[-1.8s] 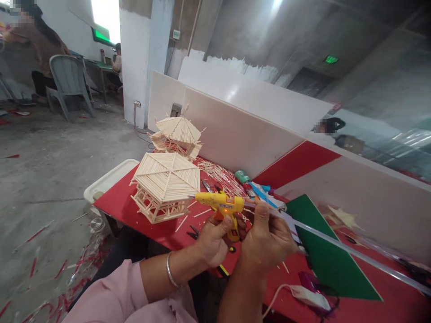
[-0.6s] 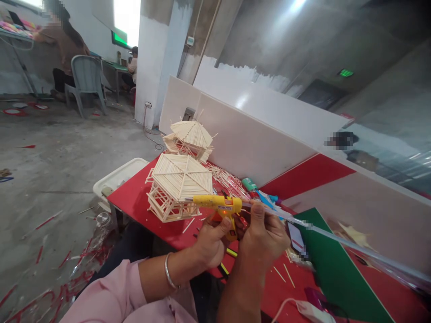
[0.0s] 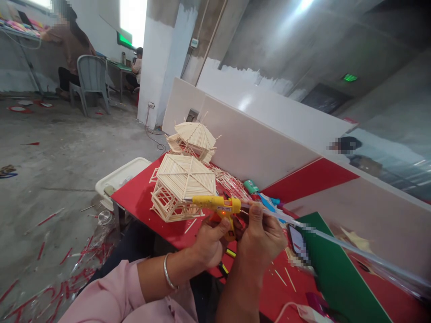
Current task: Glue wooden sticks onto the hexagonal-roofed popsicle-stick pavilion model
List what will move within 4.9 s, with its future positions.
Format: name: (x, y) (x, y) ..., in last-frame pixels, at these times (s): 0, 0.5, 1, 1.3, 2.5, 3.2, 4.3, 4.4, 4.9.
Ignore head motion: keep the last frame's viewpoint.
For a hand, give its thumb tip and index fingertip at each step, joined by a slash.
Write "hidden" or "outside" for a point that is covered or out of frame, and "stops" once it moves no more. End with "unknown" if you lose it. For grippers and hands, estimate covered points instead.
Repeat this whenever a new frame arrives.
yellow hot glue gun: (220, 207) (223, 207) (250, 216) (317, 253) (289, 257) (260, 234) (253, 232) (252, 231) (282, 248)
long translucent glue stick: (330, 239) (283, 221) (332, 306) outside outside (319, 302) (310, 298) (309, 297) outside
short wooden stick: hidden hidden hidden (228, 220) (232, 245) hidden hidden hidden (214, 237)
left hand: (232, 219)/(235, 213) (230, 221)/(235, 217) (253, 232)/(249, 232) (259, 250)/(251, 249) (222, 248)/(223, 249) (204, 195)/(201, 197) (195, 191)/(194, 197) (194, 188)/(194, 194) (207, 247)/(204, 249)
right hand: (253, 203)/(249, 203) (255, 205)/(249, 208) (247, 230)/(241, 225) (322, 263)/(297, 247) (295, 265)/(276, 259) (264, 245)/(249, 238) (255, 243)/(241, 236) (253, 242)/(241, 235) (284, 253)/(270, 252)

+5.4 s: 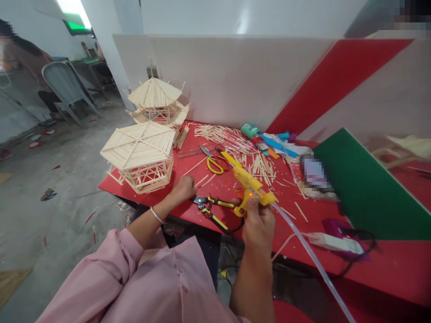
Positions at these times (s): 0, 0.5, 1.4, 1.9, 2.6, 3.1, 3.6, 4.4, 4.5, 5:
yellow hot glue gun: (252, 187) (228, 178) (212, 176) (211, 177) (210, 176) (210, 175) (213, 173) (201, 164) stops
long translucent glue stick: (318, 264) (290, 224) (264, 215) (264, 215) (272, 223) (272, 223) (260, 206) (252, 187) (252, 188) (239, 181)
short wooden stick: (201, 181) (181, 179) hidden hidden hidden hidden hidden hidden hidden hidden
left hand: (194, 189)/(195, 188) (166, 199)/(171, 202) (137, 160)/(133, 161) (138, 162)/(137, 163) (143, 161)/(141, 162) (141, 159)/(144, 163) (142, 166)/(144, 163) (145, 163)/(150, 159) (146, 163)/(150, 159) (134, 168)/(129, 162)
right hand: (252, 195)/(244, 192) (232, 186)/(227, 189) (212, 184)/(212, 189) (211, 185)/(211, 190) (209, 184)/(210, 188) (209, 184)/(208, 188) (216, 182)/(209, 187) (202, 169)/(198, 175) (202, 170)/(198, 176) (198, 170)/(197, 180)

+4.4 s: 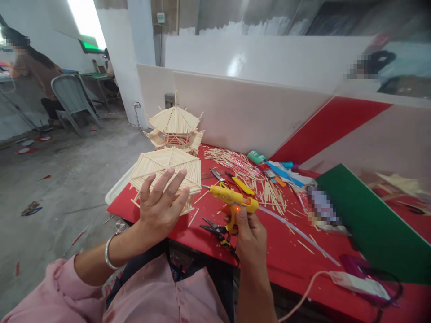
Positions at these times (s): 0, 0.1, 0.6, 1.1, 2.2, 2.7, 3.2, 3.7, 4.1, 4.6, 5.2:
yellow hot glue gun: (234, 199) (234, 199) (223, 199) (215, 200) (240, 204) (297, 230) (305, 223) (310, 224) (262, 217) (243, 208) (264, 227)
long translucent glue stick: (300, 233) (299, 234) (279, 225) (275, 224) (294, 235) (338, 256) (369, 278) (371, 271) (313, 221) (289, 221) (310, 237)
long wooden stick: (206, 192) (206, 192) (206, 192) (206, 192) (206, 192) (206, 192) (216, 187) (223, 193) (222, 234) (215, 250) (207, 244)
left hand: (181, 196)/(189, 193) (181, 196)/(189, 193) (168, 200)/(168, 196) (162, 200)/(169, 198) unknown
right hand: (241, 207)/(227, 208) (240, 208)/(228, 209) (237, 208)/(227, 214) (235, 210)/(229, 217) (255, 213)/(248, 217) (276, 227)/(266, 233) (264, 219)/(261, 223) (267, 221)/(265, 230) (244, 212)/(247, 220) (243, 211)/(240, 216) (252, 235)/(258, 226)

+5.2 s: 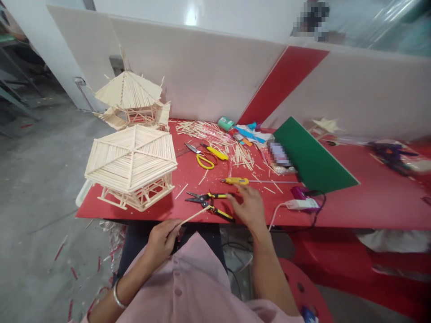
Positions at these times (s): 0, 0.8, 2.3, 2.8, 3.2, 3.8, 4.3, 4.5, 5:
black and yellow pliers: (211, 202) (209, 205) (204, 210) (204, 210) (204, 210) (204, 210) (204, 210) (204, 210) (206, 200)
long wooden stick: (195, 215) (103, 200) (149, 172) (149, 173) (150, 173) (149, 174) (150, 174) (149, 174) (180, 194)
left hand: (179, 226)/(186, 225) (73, 224)/(87, 211) (121, 186)/(127, 192) (119, 187)/(126, 194) (121, 187)/(126, 193) (123, 188)/(127, 194) (122, 190)/(127, 196) (121, 189)/(127, 197) (139, 217)/(149, 216)
right hand: (231, 195)/(235, 186) (213, 215)/(219, 200) (189, 170)/(169, 162) (187, 169)/(170, 163) (187, 169)/(170, 163) (187, 169)/(170, 163) (187, 170)/(170, 163) (188, 170)/(170, 162) (209, 205)/(205, 191)

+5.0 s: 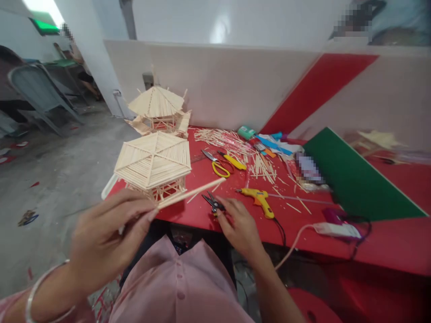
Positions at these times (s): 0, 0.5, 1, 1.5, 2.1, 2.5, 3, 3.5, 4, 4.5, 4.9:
black and yellow pliers: (217, 207) (242, 221) (233, 225) (229, 220) (229, 222) (236, 226) (235, 226) (237, 225) (222, 213) stops
long wooden stick: (191, 193) (215, 194) (222, 185) (227, 188) (227, 188) (227, 188) (222, 187) (226, 200) hidden hidden hidden
left hand: (155, 209)/(163, 210) (210, 204)/(204, 207) (217, 197)/(211, 201) (217, 202)/(215, 204) (217, 204)/(211, 217) (213, 206)/(213, 209) (209, 186)/(213, 187) (230, 202)/(226, 202) (172, 177)/(172, 180) (168, 172)/(165, 176) (165, 173)/(166, 179)
right hand: (220, 213)/(217, 198) (248, 251)/(234, 228) (243, 253)/(228, 223) (239, 242)/(228, 214) (241, 246)/(226, 218) (250, 255)/(230, 228) (259, 260)/(232, 237) (245, 244)/(243, 222) (220, 217)/(220, 202) (216, 217)/(213, 203) (214, 218)/(212, 205)

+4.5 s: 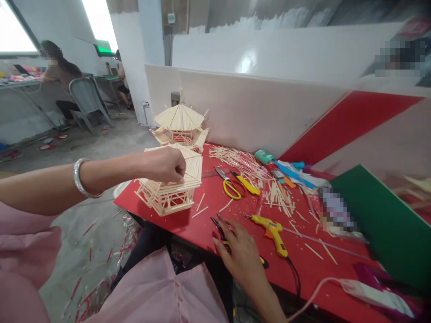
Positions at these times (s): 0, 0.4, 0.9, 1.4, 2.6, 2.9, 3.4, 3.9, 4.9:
black and yellow pliers: (226, 236) (226, 236) (226, 236) (226, 233) (231, 240) (227, 235) (229, 237) (223, 236) (223, 246)
long wooden stick: hidden hidden hidden hidden (210, 165) (217, 259) (212, 225) (208, 227) (211, 220)
left hand: (178, 180)/(175, 184) (176, 181)/(176, 186) (176, 181)/(178, 186) (176, 181)/(177, 187) (176, 174)/(181, 173) (202, 257)/(216, 260) (207, 239)/(210, 235) (209, 234)/(207, 229) (215, 224)/(216, 227)
right hand: (218, 237)/(218, 222) (217, 237)/(216, 223) (217, 237)/(215, 224) (217, 237)/(215, 224) (278, 238)/(280, 228) (235, 237)/(232, 227) (232, 233)/(233, 222) (230, 257)/(234, 231) (224, 264)/(228, 231)

